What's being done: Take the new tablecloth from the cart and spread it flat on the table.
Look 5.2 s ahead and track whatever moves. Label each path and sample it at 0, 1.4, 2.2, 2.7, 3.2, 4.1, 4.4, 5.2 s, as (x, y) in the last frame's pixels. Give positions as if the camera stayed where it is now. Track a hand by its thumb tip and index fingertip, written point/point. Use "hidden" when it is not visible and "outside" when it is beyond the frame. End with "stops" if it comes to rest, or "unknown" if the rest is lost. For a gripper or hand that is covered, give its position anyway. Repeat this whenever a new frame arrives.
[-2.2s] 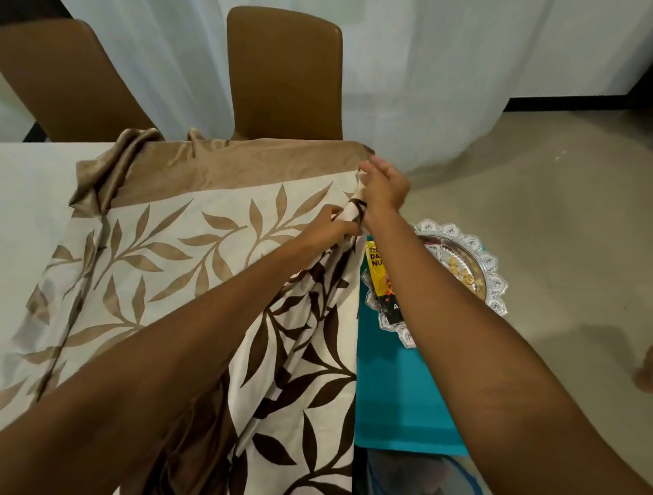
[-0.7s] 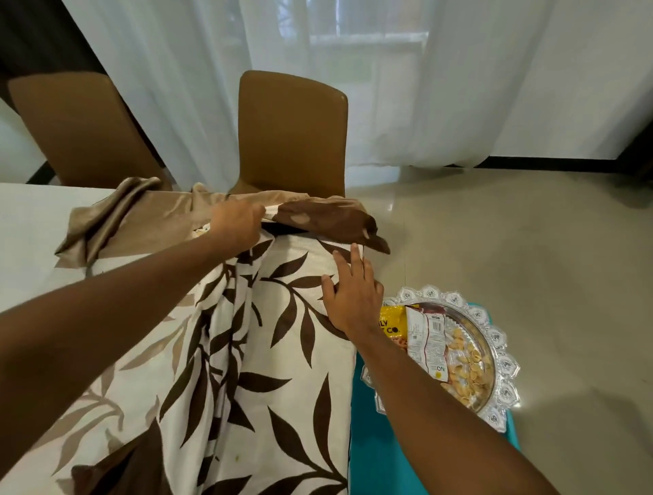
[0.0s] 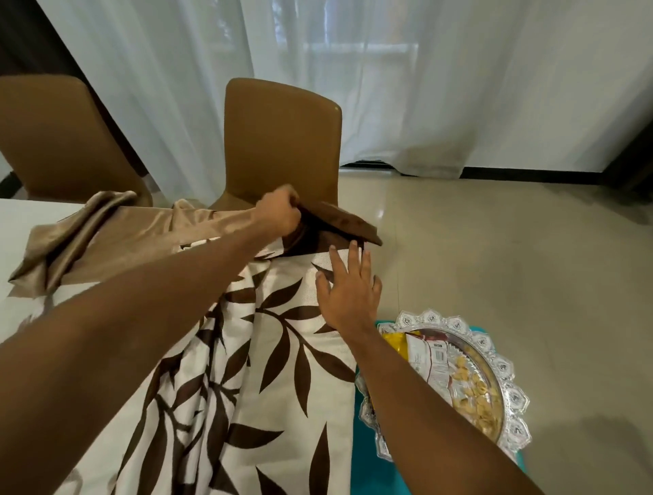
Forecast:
leaf-patterned tablecloth with brown border: (235, 347) (183, 371) (130, 448) outside outside outside outside outside
left hand: (291, 210)/(297, 203) (162, 282)/(106, 254) (130, 453)/(38, 430) outside outside outside outside outside
right hand: (320, 273)/(334, 246) (219, 283)/(234, 254) (164, 412)/(184, 367) outside/(175, 456) outside outside outside outside

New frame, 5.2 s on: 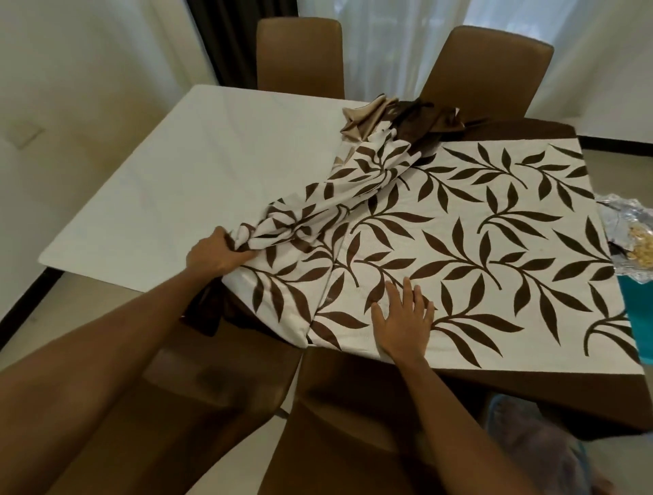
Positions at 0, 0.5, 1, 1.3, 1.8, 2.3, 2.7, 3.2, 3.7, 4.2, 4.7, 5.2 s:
leaf-patterned tablecloth with brown border: (428, 245) (390, 230) (358, 229) (340, 226) (329, 230) (286, 229) (224, 225) (241, 224) (216, 219) (192, 210) (165, 192) (183, 194)
left hand: (257, 251)/(227, 245) (198, 261)/(183, 235) (272, 264)/(275, 243) (223, 255)/(225, 235) (187, 263)/(191, 239) (129, 251)/(133, 224) (102, 243)/(98, 248) (128, 228)/(139, 235) (43, 191)/(43, 203) (115, 195)/(126, 185) (79, 157)/(85, 156) (131, 159)/(141, 151)
right hand: (376, 306)/(392, 284) (320, 265)/(332, 253) (315, 266)/(329, 252) (314, 267)/(327, 252) (296, 267)/(312, 255) (248, 271)/(268, 260) (185, 256)/(213, 244) (184, 256)/(212, 242) (183, 247)/(207, 239) (147, 201)/(170, 194) (161, 173)/(181, 173) (143, 164)/(158, 174)

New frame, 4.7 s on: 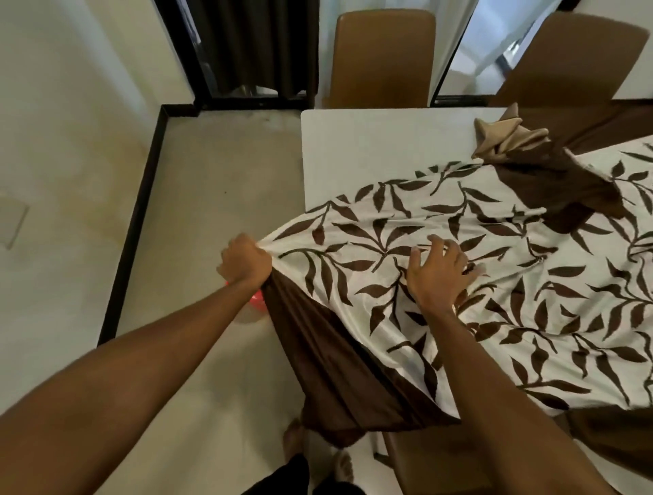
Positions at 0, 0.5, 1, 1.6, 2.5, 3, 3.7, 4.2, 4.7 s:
leaf-patterned tablecloth with brown border: (480, 281) (494, 277) (498, 265) (461, 232) (433, 188) (458, 199) (451, 196) (452, 199) (444, 203)
left hand: (252, 253)/(249, 248) (332, 238)/(334, 223) (353, 190)/(351, 185) (363, 177)/(376, 168) (348, 126)/(349, 126) (360, 144)/(359, 129) (359, 134)/(357, 120) (344, 122)/(338, 108) (327, 130)/(316, 114)
right hand: (418, 252)/(432, 243) (375, 244)/(379, 249) (401, 211)/(418, 199) (404, 170)/(421, 169) (341, 135)/(340, 143) (383, 151)/(403, 146) (381, 144)/(401, 136) (372, 152)/(389, 146) (351, 165)/(365, 155)

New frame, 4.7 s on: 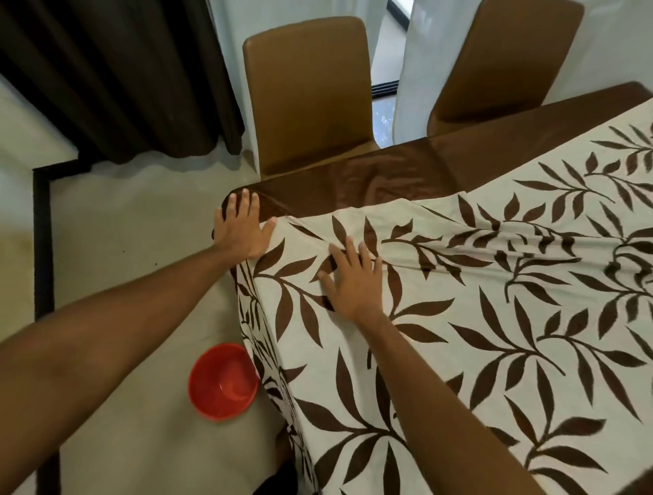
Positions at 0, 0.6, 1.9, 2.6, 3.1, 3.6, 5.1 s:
leaf-patterned tablecloth with brown border: (454, 296) (489, 338) (567, 421) (480, 322) (438, 280) (437, 282) (641, 433)
left hand: (272, 217)/(250, 195) (346, 359)/(336, 322) outside/(368, 473) (324, 280)/(307, 250) (300, 210)/(282, 186) (302, 199)/(288, 177) outside
right hand: (322, 269)/(334, 243) (398, 362)/(405, 340) outside (343, 308)/(352, 279) (308, 226)/(322, 204) (307, 213)/(322, 193) outside

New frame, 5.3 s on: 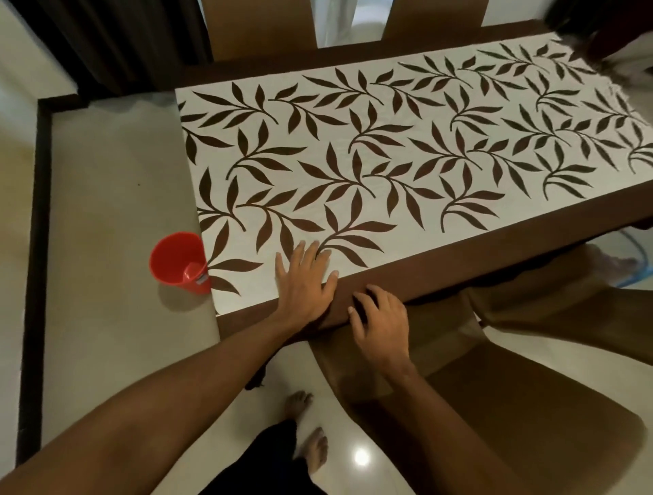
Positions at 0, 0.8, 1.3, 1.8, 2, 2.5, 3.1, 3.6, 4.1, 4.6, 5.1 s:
leaf-patterned tablecloth with brown border: (393, 173) (399, 172) (406, 165) (416, 158) (426, 154) (439, 155) (449, 160) (431, 172) (423, 164) (435, 173) (447, 156)
left hand: (334, 272)/(326, 253) (392, 254)/(371, 234) (492, 275)/(475, 258) (542, 213)/(529, 199) (575, 197)/(553, 182) (608, 174)/(584, 163) (630, 168)/(600, 161) (583, 81)/(561, 74) (563, 51)/(542, 43) (597, 77)/(576, 70) outside
right hand: (353, 309)/(359, 295) (494, 256)/(500, 236) (542, 274)/(540, 244) (593, 205)/(583, 188) (628, 183)/(623, 171) outside outside (575, 77)/(563, 67) (540, 37)/(532, 28) (554, 45)/(544, 36) (606, 84)/(583, 85)

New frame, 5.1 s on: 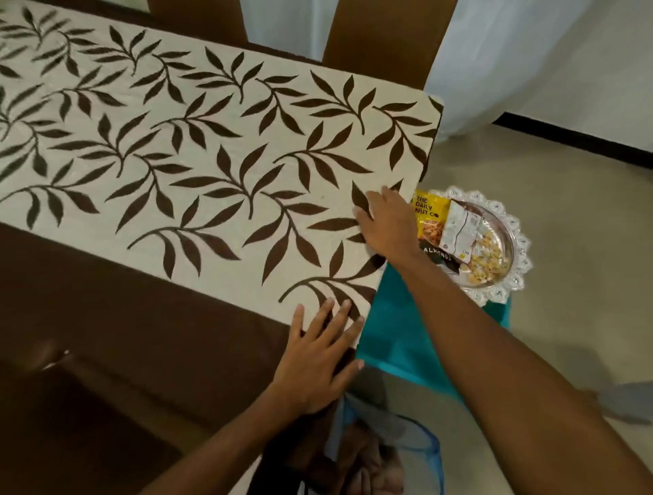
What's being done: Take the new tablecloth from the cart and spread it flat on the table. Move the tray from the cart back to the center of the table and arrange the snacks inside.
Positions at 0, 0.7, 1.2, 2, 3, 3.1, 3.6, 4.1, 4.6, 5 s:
leaf-patterned tablecloth with brown border: (214, 189) (176, 189) (185, 188) (265, 203) stops
ornate silver tray with snacks: (467, 245) (467, 245) (467, 245) (465, 245) (474, 256) (481, 259) (500, 260) (279, 234) (14, 261) outside
left hand: (362, 358)/(361, 315) (254, 375)/(268, 381) (293, 333)/(297, 327) (429, 238)/(434, 220) (431, 227)/(428, 213) (438, 229)/(434, 213) (436, 238)/(420, 202) (165, 246)/(138, 209) outside outside
right hand: (356, 206)/(369, 198) (264, 373)/(277, 320) (238, 447)/(259, 386) (505, 271)/(533, 259) (525, 271)/(545, 271) (537, 276)/(559, 277) (582, 283)/(614, 269) (367, 234)/(401, 197) (47, 248)/(114, 207) outside/(9, 201)

